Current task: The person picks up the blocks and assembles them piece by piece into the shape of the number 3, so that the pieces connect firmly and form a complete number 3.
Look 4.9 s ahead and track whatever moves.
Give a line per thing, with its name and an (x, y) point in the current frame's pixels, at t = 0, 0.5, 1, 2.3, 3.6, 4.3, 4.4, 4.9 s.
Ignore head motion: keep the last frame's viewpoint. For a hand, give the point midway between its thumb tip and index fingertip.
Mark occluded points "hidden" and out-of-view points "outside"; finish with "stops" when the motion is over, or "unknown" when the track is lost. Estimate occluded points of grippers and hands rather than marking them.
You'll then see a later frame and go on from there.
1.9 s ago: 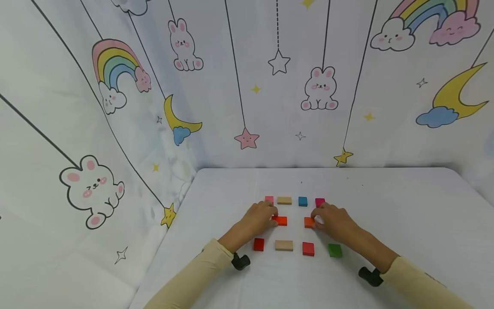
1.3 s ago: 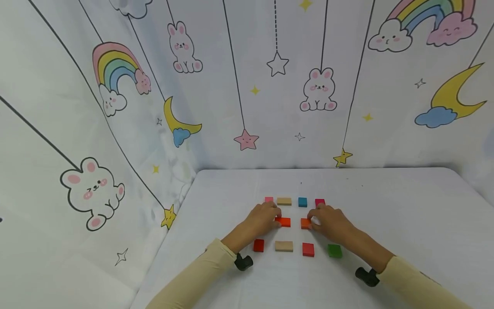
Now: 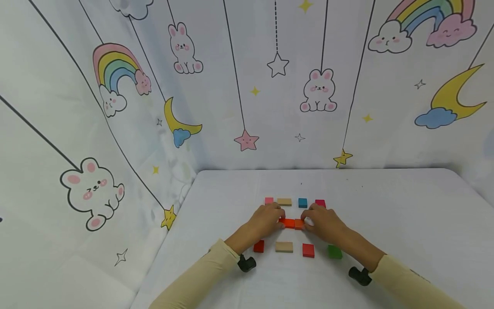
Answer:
magenta square block: (320, 203) (320, 203) (320, 203) (320, 204) (319, 209) (315, 212) (314, 212) (310, 213)
right hand: (304, 229) (304, 229) (304, 228) (326, 206) (325, 213) (321, 216) (320, 216) (316, 218)

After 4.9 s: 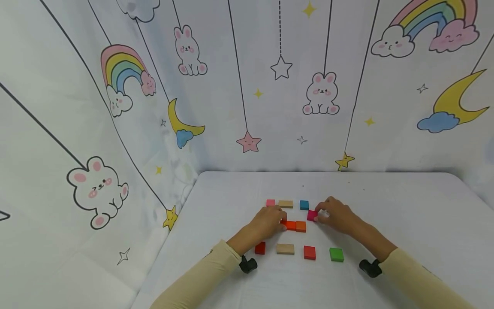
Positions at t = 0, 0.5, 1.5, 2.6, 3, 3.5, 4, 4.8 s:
right hand: (317, 220) (313, 221) (309, 221) (309, 221) (310, 220) (311, 208) stops

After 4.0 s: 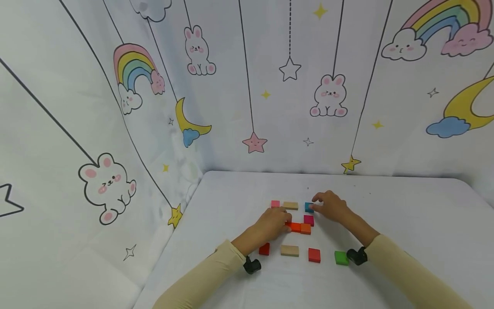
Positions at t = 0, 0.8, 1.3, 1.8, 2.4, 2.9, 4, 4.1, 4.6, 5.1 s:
right hand: (314, 207) (315, 208) (315, 209) (314, 210) (313, 210) (313, 211) (296, 204) stops

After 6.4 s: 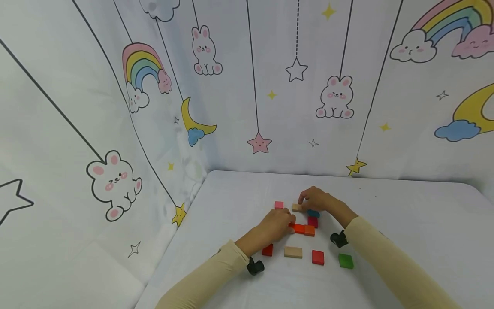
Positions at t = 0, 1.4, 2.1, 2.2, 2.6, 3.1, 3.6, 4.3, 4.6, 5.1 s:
right hand: (302, 209) (291, 206) (284, 208) (284, 207) (284, 208) (285, 207) (288, 208) stops

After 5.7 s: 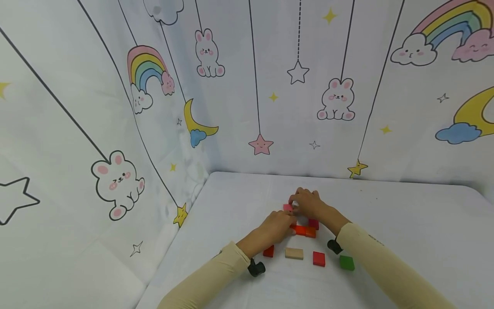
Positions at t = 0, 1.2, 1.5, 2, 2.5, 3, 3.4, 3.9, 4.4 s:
green square block: (347, 263) (347, 263) (347, 263) (347, 263) (348, 263) (345, 260) (342, 253) (334, 247) (323, 244)
right hand: (292, 210) (309, 214) (324, 224) (348, 250) (354, 268) (351, 266) (347, 260) (339, 254) (328, 252)

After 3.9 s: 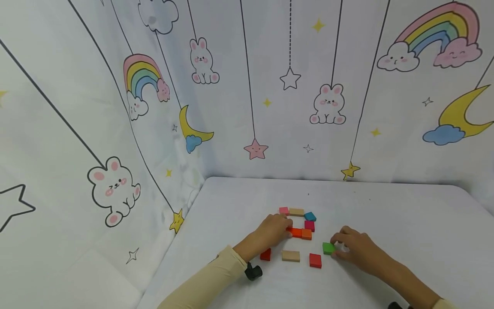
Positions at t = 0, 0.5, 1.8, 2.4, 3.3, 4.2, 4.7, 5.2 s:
green square block: (329, 248) (318, 246) (310, 244) stops
right hand: (334, 254) (323, 253) (315, 250) (315, 250) (320, 257) (321, 267) (319, 266) (318, 264)

